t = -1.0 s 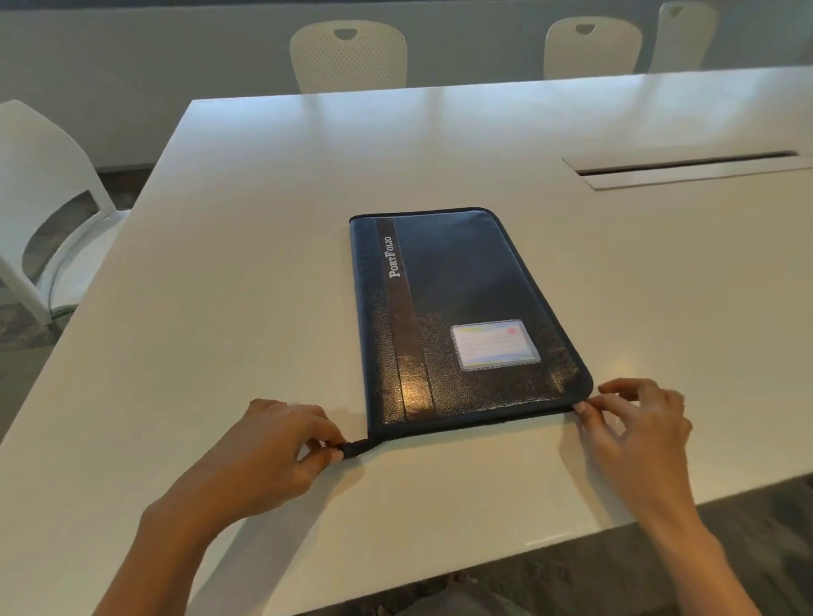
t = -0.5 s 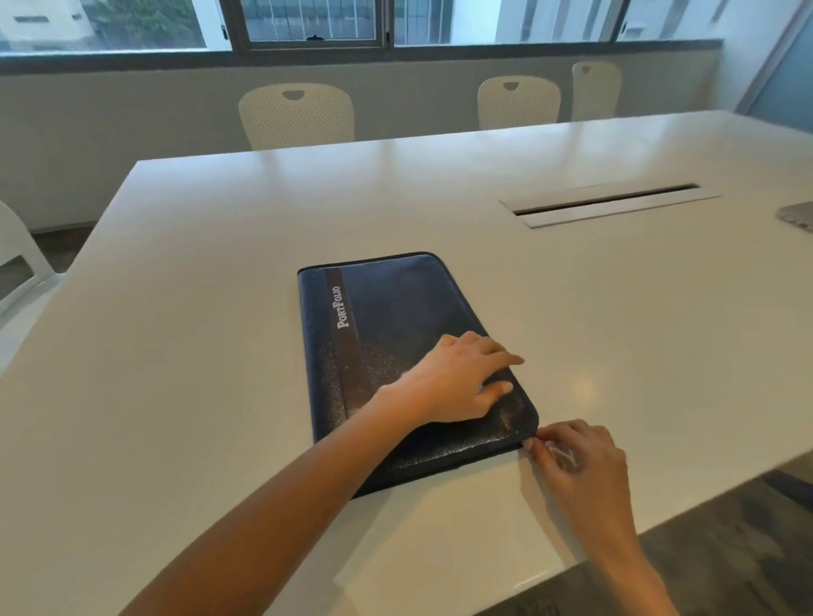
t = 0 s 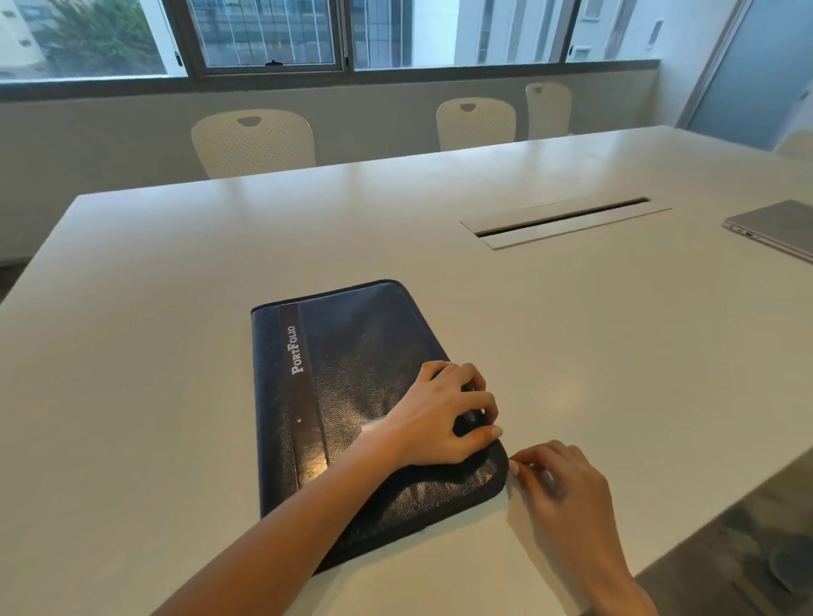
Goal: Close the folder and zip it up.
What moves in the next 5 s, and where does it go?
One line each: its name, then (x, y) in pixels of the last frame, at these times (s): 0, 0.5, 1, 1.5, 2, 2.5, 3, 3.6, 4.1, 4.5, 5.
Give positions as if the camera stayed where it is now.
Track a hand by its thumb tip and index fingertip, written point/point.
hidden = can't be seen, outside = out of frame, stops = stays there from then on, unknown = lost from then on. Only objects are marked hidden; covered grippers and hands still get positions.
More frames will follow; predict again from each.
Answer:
black zippered portfolio folder: (363, 406) (367, 406) (374, 397) (367, 395) (364, 395) (364, 391) (355, 389) (355, 386) (368, 399) (367, 401) (307, 417)
left hand: (500, 428)/(492, 420) (502, 432)/(489, 419) (366, 286)/(348, 282) (359, 287)/(346, 280) (361, 289)/(341, 281) (305, 310)/(255, 316) (303, 311)/(253, 311) (296, 315)/(247, 307) (287, 339)/(251, 338) (289, 369)/(253, 385) (237, 393)/(193, 405)
right hand: (511, 472)/(511, 476) (445, 343)/(446, 347) (432, 335)/(434, 340) (417, 300)/(422, 306) (400, 283)/(401, 286) (379, 276)/(384, 274) (285, 292)/(291, 293) (289, 302)/(284, 296) (395, 321)/(408, 309) (415, 338)/(435, 355) (364, 360)/(384, 364)

